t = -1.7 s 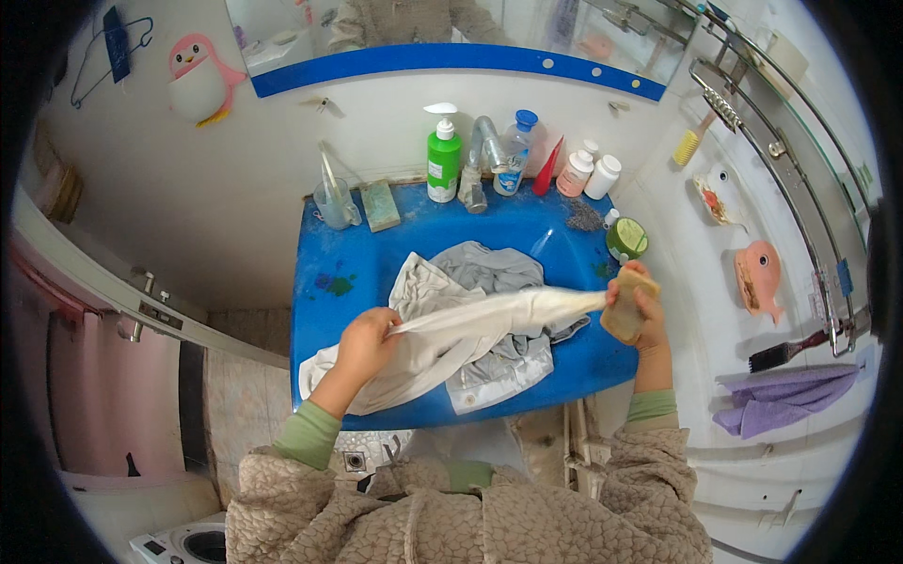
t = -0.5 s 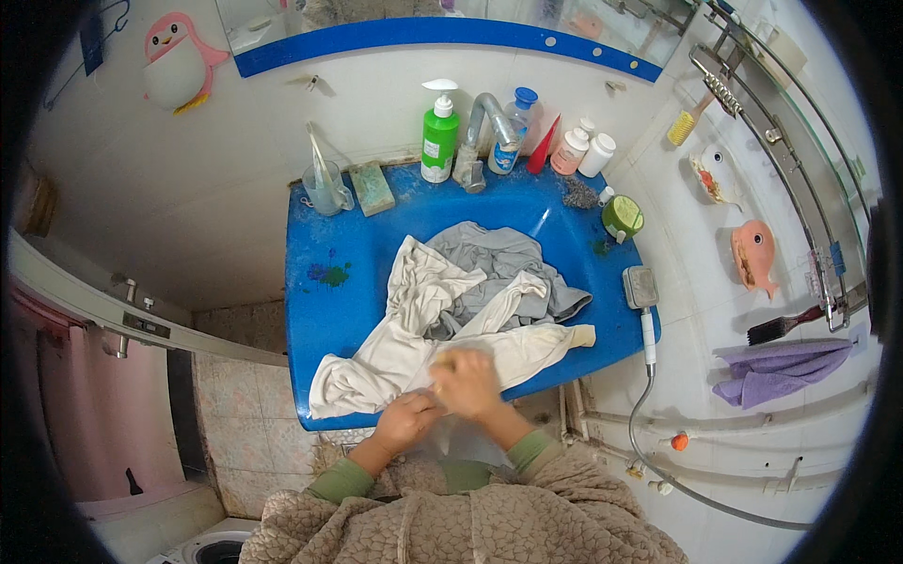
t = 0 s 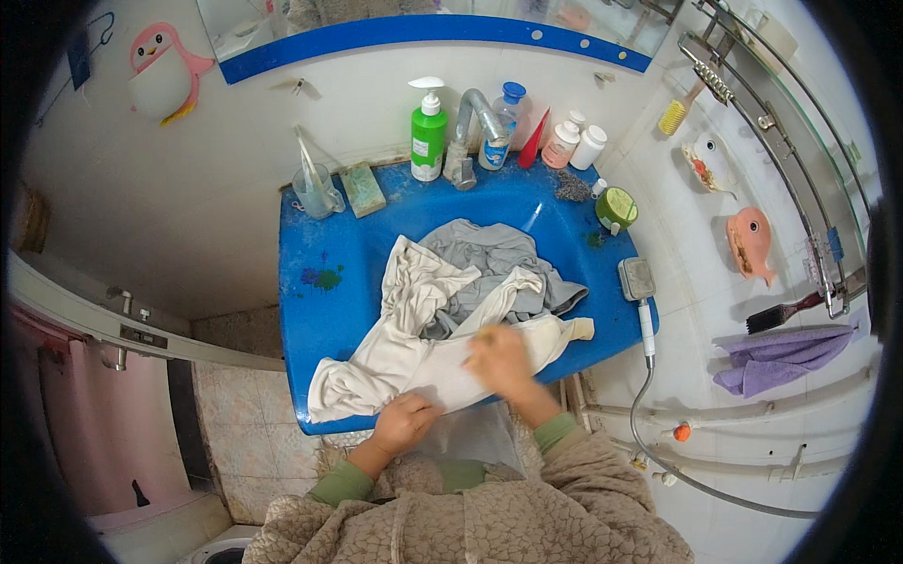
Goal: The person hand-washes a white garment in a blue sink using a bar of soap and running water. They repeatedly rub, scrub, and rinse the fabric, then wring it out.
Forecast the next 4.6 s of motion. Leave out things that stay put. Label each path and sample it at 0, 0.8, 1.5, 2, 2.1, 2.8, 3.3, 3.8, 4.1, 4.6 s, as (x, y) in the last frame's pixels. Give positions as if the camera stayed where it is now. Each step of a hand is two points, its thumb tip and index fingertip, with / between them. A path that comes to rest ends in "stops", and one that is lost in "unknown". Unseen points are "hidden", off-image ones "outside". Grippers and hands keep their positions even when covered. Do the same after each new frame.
white long-sleeved garment: (416, 350) (417, 345) (412, 345) (412, 345) (414, 342) (414, 343) (416, 329) (428, 332) (424, 343) (419, 343)
tan soap bar: (484, 343) (528, 328) (452, 361) (535, 310) (540, 312) (574, 323) (576, 208) (576, 208) (576, 208) (527, 191)
left hand: (432, 418)/(439, 411) (440, 415)/(444, 408) (439, 415)/(444, 409) (438, 414)/(446, 407) (435, 416)/(443, 409) (445, 403)/(444, 397) (427, 360)/(417, 358) (384, 370)/(373, 371) (384, 358)/(370, 344) (392, 372)/(381, 352)
right hand: (471, 360)/(476, 348) (517, 332)/(522, 315) (442, 384)/(445, 365) (542, 312)/(545, 300) (463, 363)/(466, 346) (552, 320)/(565, 304) (551, 354)/(545, 323) (603, 291)/(596, 293) (566, 298)/(571, 294) (533, 238)/(518, 211)

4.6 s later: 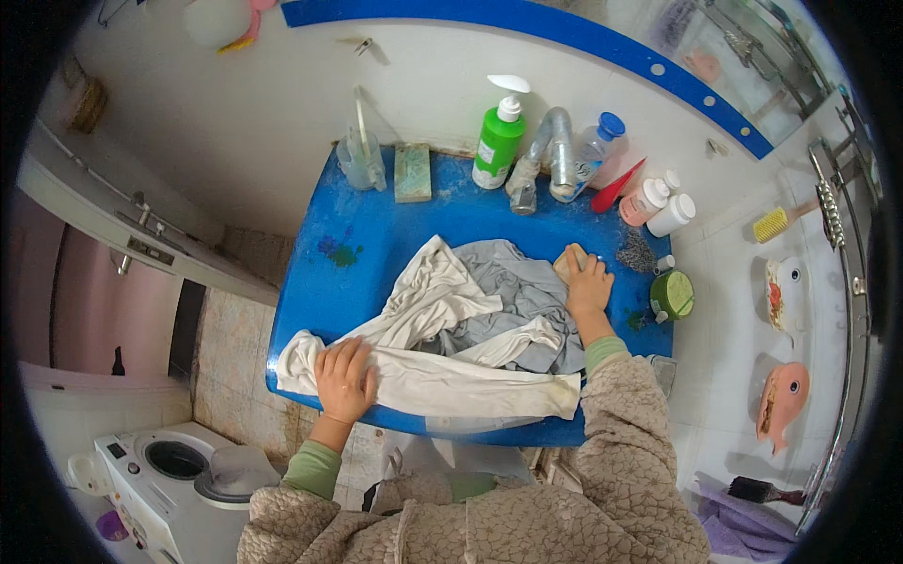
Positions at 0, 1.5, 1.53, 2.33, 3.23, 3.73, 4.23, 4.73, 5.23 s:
white long-sleeved garment: (409, 352) (397, 349) (396, 349) (400, 362) (395, 356) (398, 358) (396, 358) (406, 355) (406, 328)
tan soap bar: (571, 264) (338, 399) (354, 399) (443, 385) (431, 376) (478, 373) (534, 383) (527, 362) (501, 293)
left hand: (371, 369)/(368, 347) (365, 366)/(372, 348) (365, 367)/(372, 348) (391, 425)/(400, 419) (354, 365)/(355, 360) (353, 363)/(353, 358) (352, 363)/(352, 359) (385, 390)/(388, 365) (424, 376)/(421, 371)
right hand: (576, 284)/(572, 250) (436, 385)/(420, 359) (439, 386)/(423, 361) (489, 373)/(475, 345) (440, 383)/(456, 356) (482, 374)/(486, 345) (518, 380)/(526, 356) (509, 372)/(520, 338) (486, 406)/(491, 383)

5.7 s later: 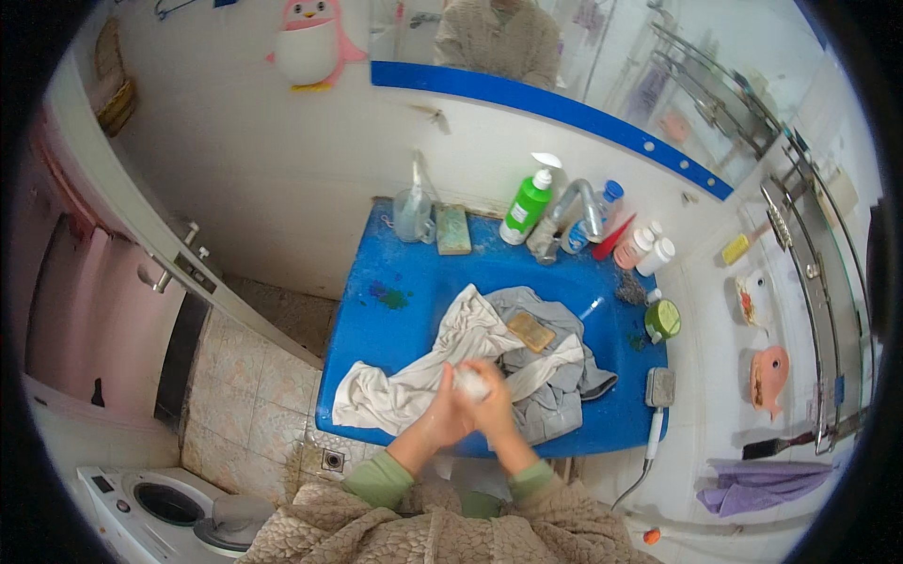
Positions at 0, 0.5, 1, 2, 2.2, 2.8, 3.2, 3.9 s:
left hand: (449, 361)/(484, 376) (472, 337)/(484, 327) (461, 341)/(476, 340) (448, 328)/(463, 327) (512, 369)/(517, 361) (477, 344)/(492, 342) (463, 338)/(482, 346) (459, 334)/(490, 334)
right hand: (456, 391)/(468, 369) (469, 351)/(476, 322) (463, 352)/(467, 332) (536, 335)/(535, 331) (536, 325)/(539, 320) (490, 334)/(499, 347) (465, 365)/(477, 373) (492, 371)/(496, 349)

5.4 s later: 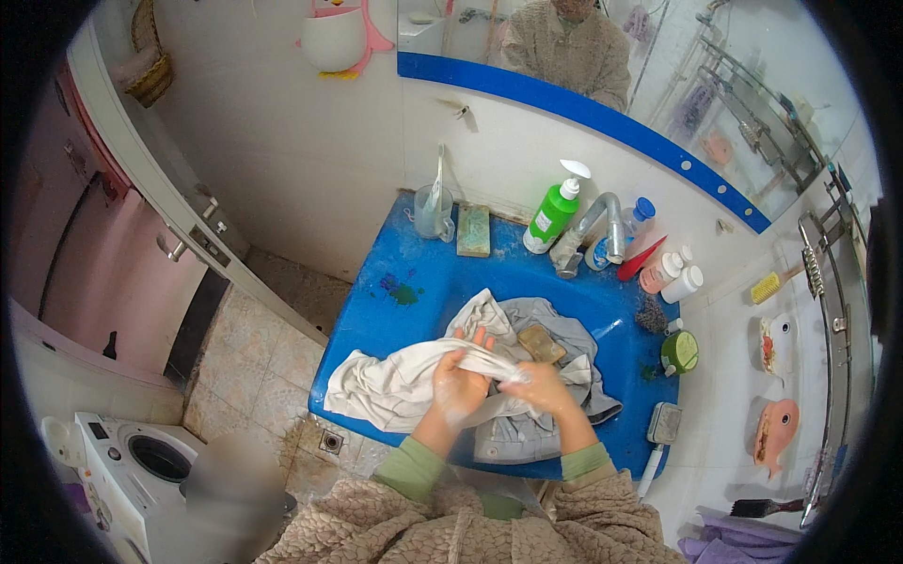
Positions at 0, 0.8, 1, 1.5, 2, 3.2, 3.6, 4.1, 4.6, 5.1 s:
white long-sleeved garment: (416, 375) (405, 382) (406, 381) (411, 377) (415, 382) (439, 363) (430, 373) (440, 364) (457, 358) (432, 374)
left hand: (457, 349)/(470, 328) (437, 354)/(465, 356) (437, 353)/(466, 359) (457, 361)/(474, 373) (400, 323)/(409, 333) (389, 320)/(401, 328) (407, 331)/(398, 318) (463, 426)/(466, 408) (419, 390)/(427, 377) (390, 437)/(402, 424)
right hand: (504, 382)/(510, 368) (453, 370)/(461, 362) (431, 398)/(441, 384) (505, 357)/(499, 341) (421, 369)/(427, 358) (374, 359)/(383, 356) (471, 344)/(483, 327) (594, 375)/(592, 366) (637, 370)/(636, 365) (593, 416)/(597, 415)

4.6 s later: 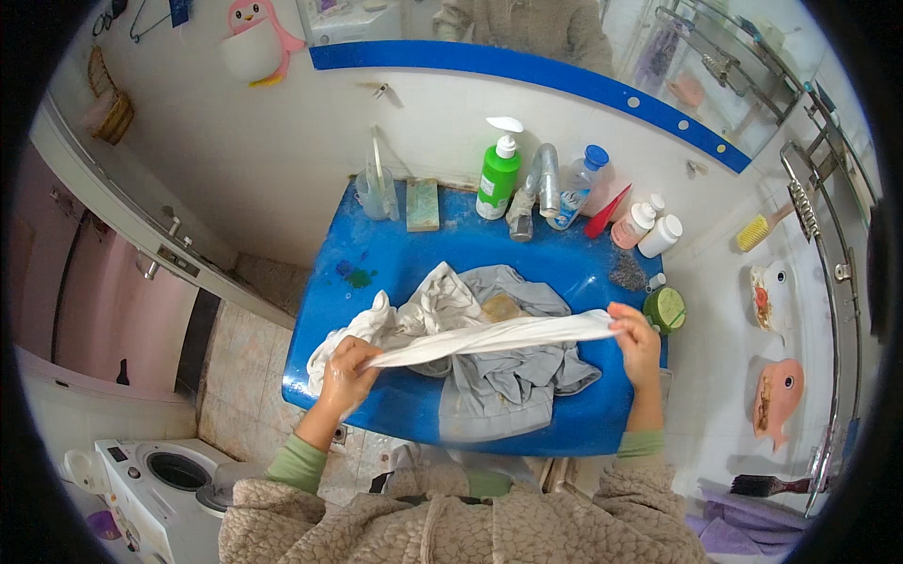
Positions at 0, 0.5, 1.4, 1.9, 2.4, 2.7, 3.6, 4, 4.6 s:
white long-sleeved garment: (409, 336) (395, 354) (399, 359) (398, 361) (398, 347) (401, 357) (396, 353) (405, 355) (409, 348)
tan soap bar: (501, 307) (501, 307) (501, 307) (501, 307) (501, 307) (501, 307) (471, 367) (464, 401) (480, 404)
left hand: (378, 371)/(383, 358) (360, 420)/(367, 406) (355, 423)/(363, 412) (351, 430)/(357, 428) (349, 411)/(344, 404) (360, 433)/(358, 426) (378, 403)/(383, 380) (373, 402)/(382, 380) (381, 419)/(388, 401)
right hand: (612, 334)/(609, 329) (574, 386)/(580, 384) (605, 412)/(601, 417) (602, 429)/(600, 432) (624, 390)/(619, 393) (617, 410)/(616, 412) (461, 373)/(461, 346) (454, 416)/(450, 387) (455, 420)/(480, 393)

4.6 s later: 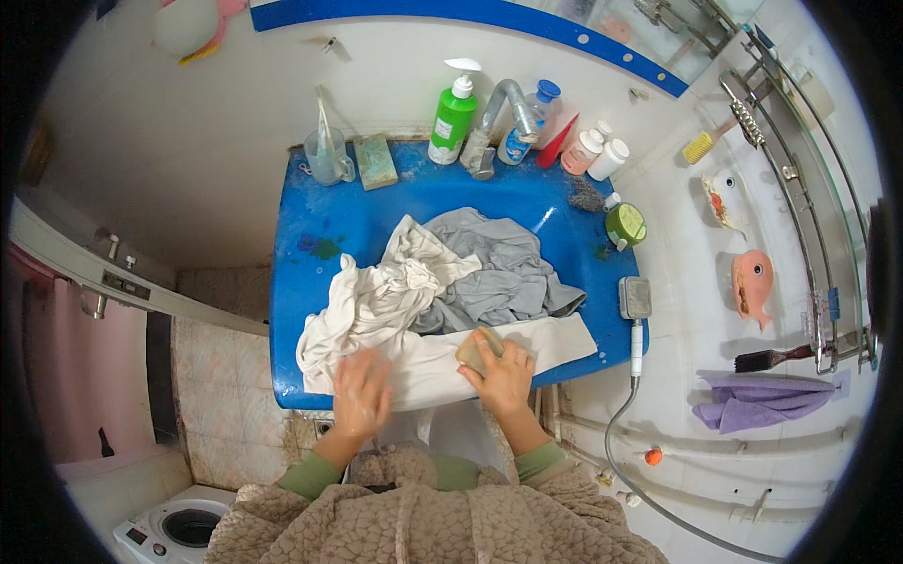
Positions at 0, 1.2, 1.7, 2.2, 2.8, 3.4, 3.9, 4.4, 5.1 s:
white long-sleeved garment: (395, 310) (382, 330) (388, 320) (382, 312) (373, 311) (371, 312) stops
tan soap bar: (480, 348) (505, 334) (452, 307) (438, 329) (434, 325) (436, 313) (438, 302) (410, 305) (428, 308)
left hand: (388, 394)/(391, 372) (444, 365)/(444, 352) (446, 345)/(449, 309) (419, 335)/(441, 309) (382, 316)/(413, 288) (426, 320)/(427, 293) (406, 308)/(425, 278) (391, 316)/(409, 282) (396, 302)/(423, 273)
right hand: (460, 372)/(477, 337) (499, 332)/(483, 314) (437, 331)/(445, 292) (430, 353)/(428, 310) (544, 305)/(531, 293) (420, 320)/(422, 286) (431, 307)/(427, 275) (418, 324)/(408, 290) (415, 285)/(423, 258)

